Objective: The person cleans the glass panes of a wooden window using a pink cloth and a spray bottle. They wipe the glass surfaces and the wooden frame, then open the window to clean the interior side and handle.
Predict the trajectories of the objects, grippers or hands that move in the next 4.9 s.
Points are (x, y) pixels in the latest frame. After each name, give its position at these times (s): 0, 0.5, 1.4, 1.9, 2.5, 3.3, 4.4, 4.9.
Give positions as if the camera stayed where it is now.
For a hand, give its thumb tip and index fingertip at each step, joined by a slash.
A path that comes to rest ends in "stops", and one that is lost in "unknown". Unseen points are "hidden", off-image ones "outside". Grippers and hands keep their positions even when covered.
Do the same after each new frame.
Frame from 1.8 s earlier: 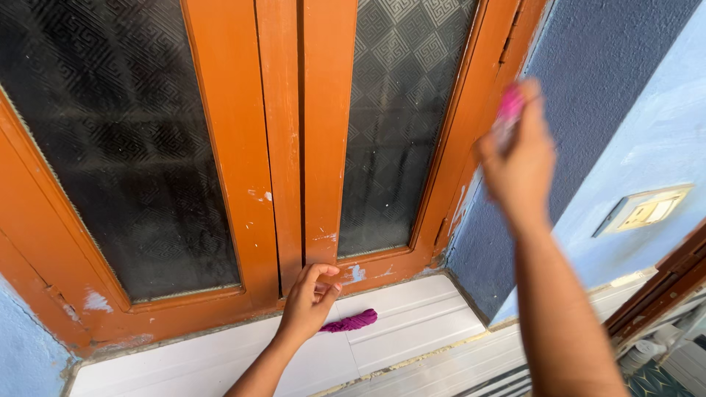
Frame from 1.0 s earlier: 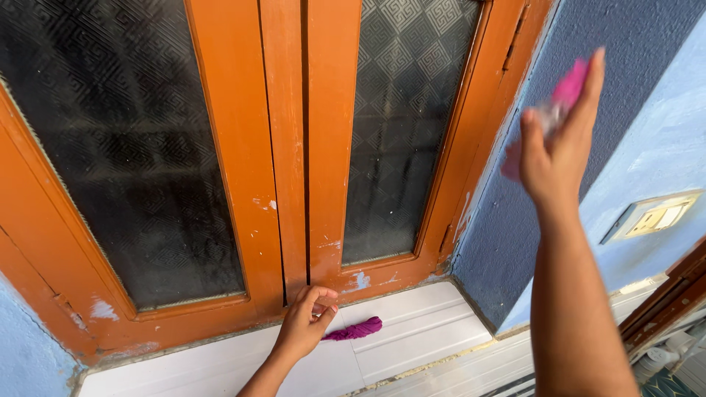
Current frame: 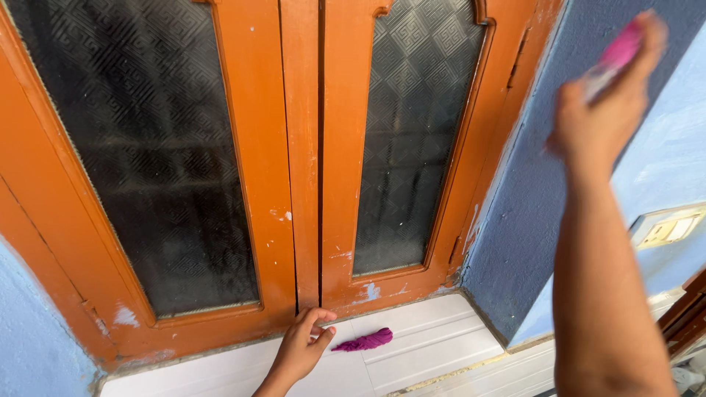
small clear spray bottle with pink cap: (599, 79) (408, 220) (456, 284) (396, 319) (274, 336) (280, 336) stops
pink cloth: (365, 341) (365, 341) (365, 341) (365, 341) (369, 341) (425, 289) (452, 304) (439, 305)
left hand: (334, 330)/(332, 317) (337, 327)/(336, 316) (342, 337)/(343, 327) (395, 355)/(378, 313) (283, 353)/(252, 327) (359, 300)/(364, 293) (463, 298)/(457, 292) (437, 275)/(444, 264)
right hand: (588, 102)/(649, 29) (400, 223)/(416, 181) (447, 290)/(462, 259) (385, 333)/(402, 291) (381, 341)/(376, 332) (491, 287)/(486, 280) (491, 295)/(488, 281) (468, 288)/(454, 286)

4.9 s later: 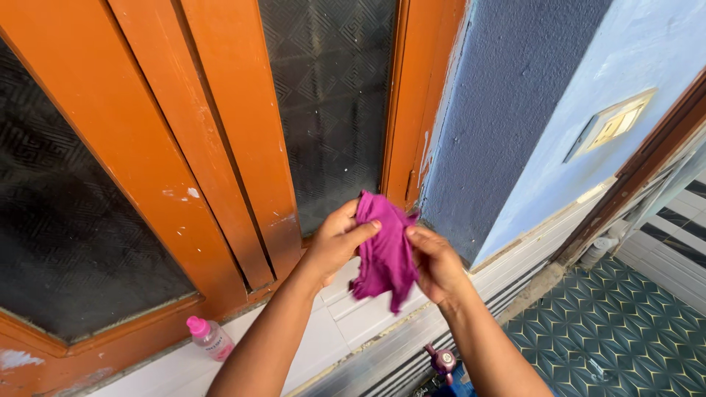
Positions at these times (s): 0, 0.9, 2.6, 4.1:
pink cloth: (385, 251) (361, 209) outside (336, 37)
left hand: (375, 225)/(382, 210) (351, 192)/(348, 184) (283, 121)/(246, 95) (280, 136)/(253, 109)
right hand: (412, 230)/(397, 230) (385, 208)/(388, 191) outside (297, 65)/(315, 20)

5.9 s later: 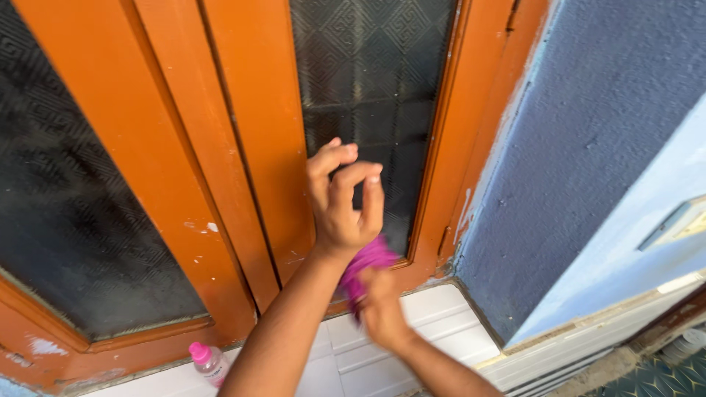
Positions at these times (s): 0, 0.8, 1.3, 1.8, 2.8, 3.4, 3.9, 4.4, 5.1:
pink cloth: (368, 270) (437, 137) outside outside (475, 171) (455, 188) (421, 276) (399, 282) (276, 155)
left hand: (372, 176)/(374, 169) (374, 161)/(376, 151) (392, 164)/(394, 150) (390, 160)/(390, 146) (367, 180)/(368, 170) (342, 186)/(341, 172) (335, 190)/(328, 175) (339, 193)/(335, 179) (118, 217)/(112, 172)

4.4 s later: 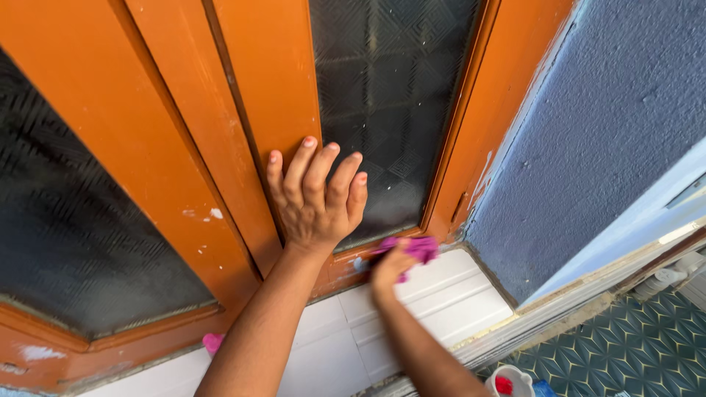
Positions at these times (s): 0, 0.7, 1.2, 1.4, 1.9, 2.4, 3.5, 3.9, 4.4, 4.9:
pink cloth: (406, 254) (289, 130) (256, 10) (257, 159) (302, 292) (339, 287) (244, 111) (345, 31) outside outside
left hand: (361, 171)/(355, 154) (105, 240)/(83, 171) (39, 237)/(13, 184) (15, 245)/outside (22, 260)/(35, 205) (262, 212)/(244, 188) (247, 254)/(212, 212) (321, 192)/(276, 135) (329, 91)/(267, 20) (303, 93)/(252, 46)
right hand: (405, 240)/(418, 251) (256, 146)/(288, 85) outside (212, 163)/(195, 97) (287, 316)/(271, 288) (343, 308)/(308, 298) (181, 127)/(236, 33) unknown

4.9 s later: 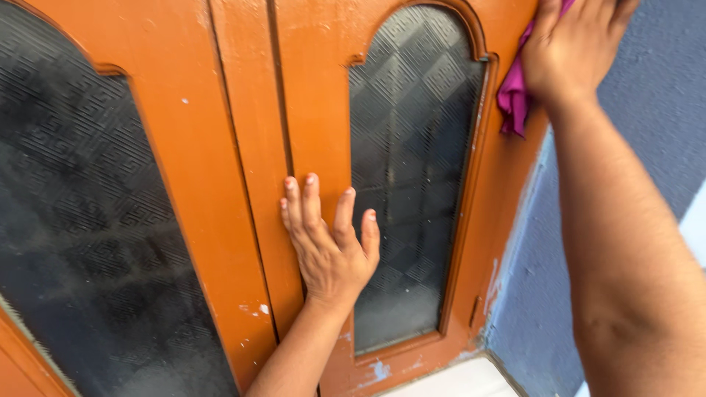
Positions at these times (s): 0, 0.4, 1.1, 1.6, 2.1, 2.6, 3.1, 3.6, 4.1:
pink cloth: (524, 72) (457, 77) (451, 156) (395, 58) (377, 188) (408, 132) (454, 182) (414, 189) (395, 342)
left hand: (367, 210)/(344, 189) (365, 216)/(348, 199) (368, 220)/(349, 203) (374, 231)/(349, 203) (363, 250)/(350, 211) (363, 250)/(351, 210) (359, 250)/(350, 213) (344, 249)/(340, 214) (350, 241)/(340, 216)
right hand: (553, 10)/outside (413, 103)/(440, 44) (424, 169)/(459, 127) (368, 67)/(394, 14) (353, 217)/(361, 169) (390, 155)/(401, 109) (429, 196)/(457, 166) (393, 218)/(417, 175) (381, 367)/(368, 339)

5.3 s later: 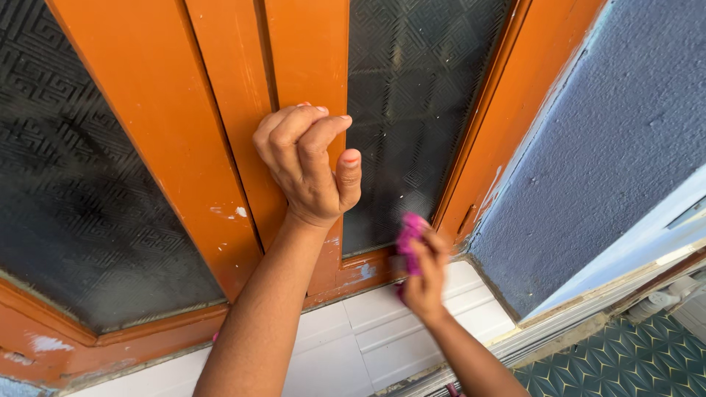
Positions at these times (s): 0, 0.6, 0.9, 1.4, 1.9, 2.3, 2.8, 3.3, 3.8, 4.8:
pink cloth: (410, 251) (356, 271) (403, 262) (474, 232) (630, 55) (533, 132) (459, 263) (410, 275) (551, 337) outside
orange wooden window shutter with glass pane: (417, 77) (417, 77) (417, 77) (417, 77) (417, 77) (417, 77) (417, 77) (479, 98) (664, 158) outside
left hand: (355, 151)/(344, 117) (384, 194)/(363, 135) (392, 196)/(372, 149) (383, 183)/(373, 169) (374, 183)/(357, 164) (374, 185)/(340, 169) (372, 188)/(326, 163) (370, 235)/(344, 188) outside (363, 334)/(358, 314)
right hand: (411, 250)/(411, 233) (316, 302)/(297, 272) (393, 302)/(360, 285) (495, 267)/(465, 254) (633, 60)/outside (503, 135)/(542, 103) (469, 263)/(470, 242) (357, 310)/(425, 241) outside/(639, 347) outside

